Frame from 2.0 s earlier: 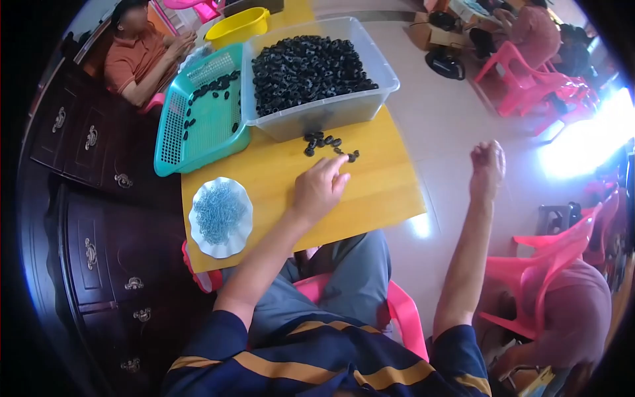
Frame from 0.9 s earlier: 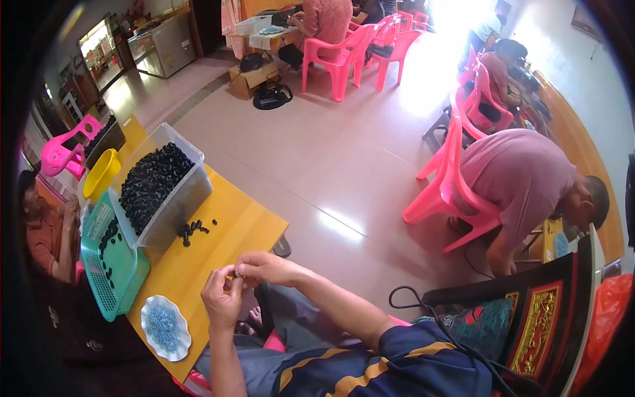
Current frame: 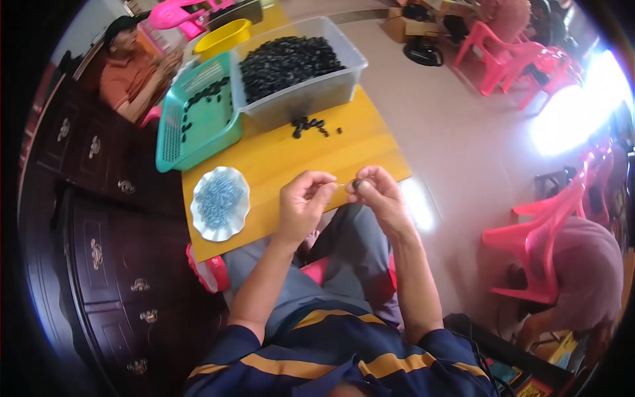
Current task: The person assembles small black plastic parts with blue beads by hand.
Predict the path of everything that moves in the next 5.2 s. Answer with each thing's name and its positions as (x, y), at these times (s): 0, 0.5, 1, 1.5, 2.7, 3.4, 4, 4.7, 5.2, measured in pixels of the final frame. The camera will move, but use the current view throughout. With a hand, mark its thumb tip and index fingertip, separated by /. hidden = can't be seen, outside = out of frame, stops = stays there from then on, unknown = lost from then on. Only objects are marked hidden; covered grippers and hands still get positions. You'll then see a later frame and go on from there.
black oval plastic shell: (357, 185) (350, 188) (354, 183) (356, 182) (317, 226) (305, 234) (312, 216) (302, 230) (295, 223)
small black plastic cap: (339, 130) (339, 130) (339, 130) hidden (308, 229) (302, 234) (310, 214) hidden hidden
left hand: (331, 185)/(331, 181) (344, 191)/(345, 182) (334, 138)/(330, 128) (337, 137)/(333, 132) (300, 227)/(302, 225) (290, 232)/(289, 232) (299, 233)/(289, 208) (298, 237)/(292, 223) (292, 230)/(286, 215)
right hand: (362, 182)/(358, 178) (354, 187)/(350, 182) (360, 181)/(355, 175) (359, 181)/(355, 177) (322, 229)/(321, 222) (310, 237)/(312, 232) (314, 220)/(310, 217) (313, 223)/(309, 229) (303, 214)/(297, 221)

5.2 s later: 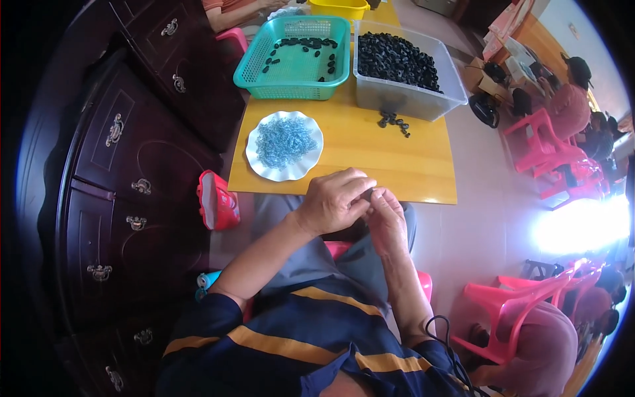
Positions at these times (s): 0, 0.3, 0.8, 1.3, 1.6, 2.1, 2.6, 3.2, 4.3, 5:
black oval plastic shell: (368, 195) (363, 195) (361, 205) (356, 204) (312, 107) hidden hidden hidden hidden hidden
left hand: (366, 200)/(372, 183) (364, 202)/(366, 188) (362, 208)/(365, 195) (358, 209)/(363, 194) (313, 119)/(316, 101) (297, 155)/(297, 146) (295, 153)/(294, 136) (293, 153)/(294, 142) (283, 138)/(287, 133) (339, 172)/(343, 168)
right hand: (378, 191)/(370, 195) (373, 190)/(363, 192) (368, 201)/(363, 207) (363, 202)/(354, 208) (353, 210)/(342, 209) (348, 214)/(340, 212) (345, 216)/(337, 211) (342, 214)/(336, 211) (344, 215)/(337, 211) (359, 205)/(349, 202)

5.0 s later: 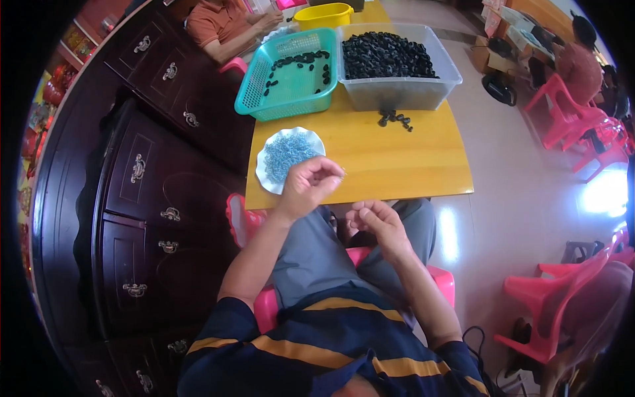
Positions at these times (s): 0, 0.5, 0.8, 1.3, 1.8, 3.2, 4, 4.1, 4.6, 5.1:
small translucent blue piece: (343, 172) (371, 201) (376, 192) (416, 138) stops
left hand: (336, 179)/(339, 174) (368, 203)/(372, 195) (373, 193)/(373, 188) (365, 160)/(366, 146) (382, 140)/(383, 133) (381, 184)/(377, 187) (383, 162)/(373, 137) (391, 166)/(384, 141) (375, 180)/(380, 168) (383, 190)/(382, 188)
right hand: (364, 208)/(355, 207) (378, 198)/(370, 197) (382, 196)/(377, 192) (384, 197)/(380, 188) (387, 196)/(383, 188) (390, 192)/(385, 195) (393, 190)/(387, 194) (393, 190)/(386, 193) (396, 189)/(390, 191) (390, 192)/(388, 193)

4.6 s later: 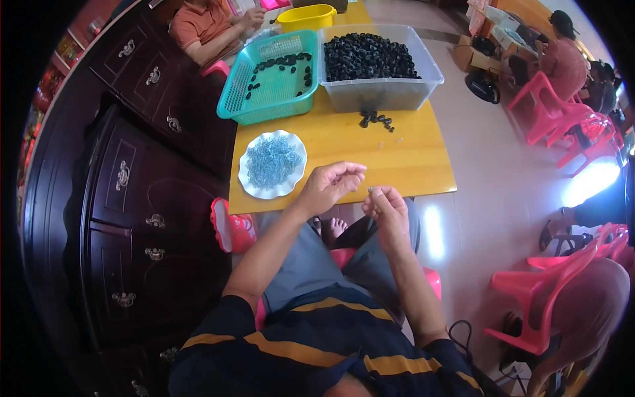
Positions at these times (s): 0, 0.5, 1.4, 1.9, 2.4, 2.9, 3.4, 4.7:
left hand: (357, 182)/(362, 170) (365, 192)/(364, 190) (355, 154)/(355, 149) (360, 185)/(363, 177) (363, 191)/(363, 185) (364, 189)/(359, 187) (362, 192)/(356, 193) (366, 181)/(363, 182)
right hand: (378, 190)/(373, 192) (373, 193)/(370, 194) (375, 194)/(373, 191) (375, 193)/(371, 191) (370, 194)/(367, 193) (369, 194)/(366, 195) (367, 196)/(365, 196) (364, 197)/(363, 196)

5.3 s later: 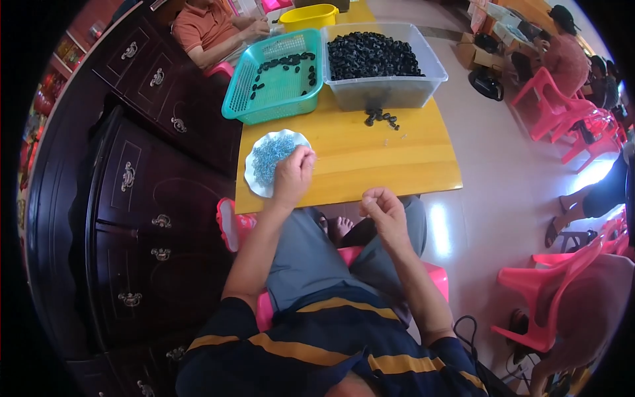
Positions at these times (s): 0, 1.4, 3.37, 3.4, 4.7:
left hand: (312, 155)/(310, 156) (367, 150)/(365, 147) (368, 188)/(367, 183) (367, 187)/(366, 183) (397, 127)/(395, 128)
right hand: (367, 198)/(366, 197) (366, 199)/(365, 197) (384, 190)/(383, 180) stops

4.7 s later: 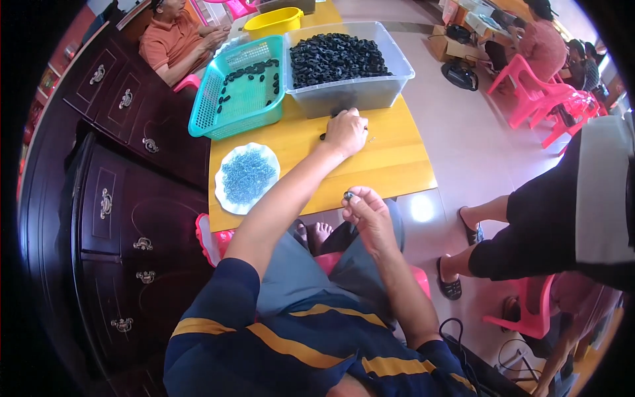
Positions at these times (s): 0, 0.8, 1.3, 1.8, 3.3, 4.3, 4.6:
small black plastic cap: hidden (367, 128) (333, 193) (336, 202) hidden hidden hidden
left hand: (366, 129)/(364, 130) (364, 130)/(362, 127) (330, 195)/(331, 190) (329, 203)/(331, 196) (336, 206)/(342, 194) (345, 205)/(349, 190) (345, 205)/(349, 188)
right hand: (354, 198)/(352, 191) (356, 198)/(354, 191) (350, 201)/(349, 193) (345, 204)/(344, 197) (344, 206)/(344, 200) (359, 197)/(351, 195) (358, 197)/(349, 194)

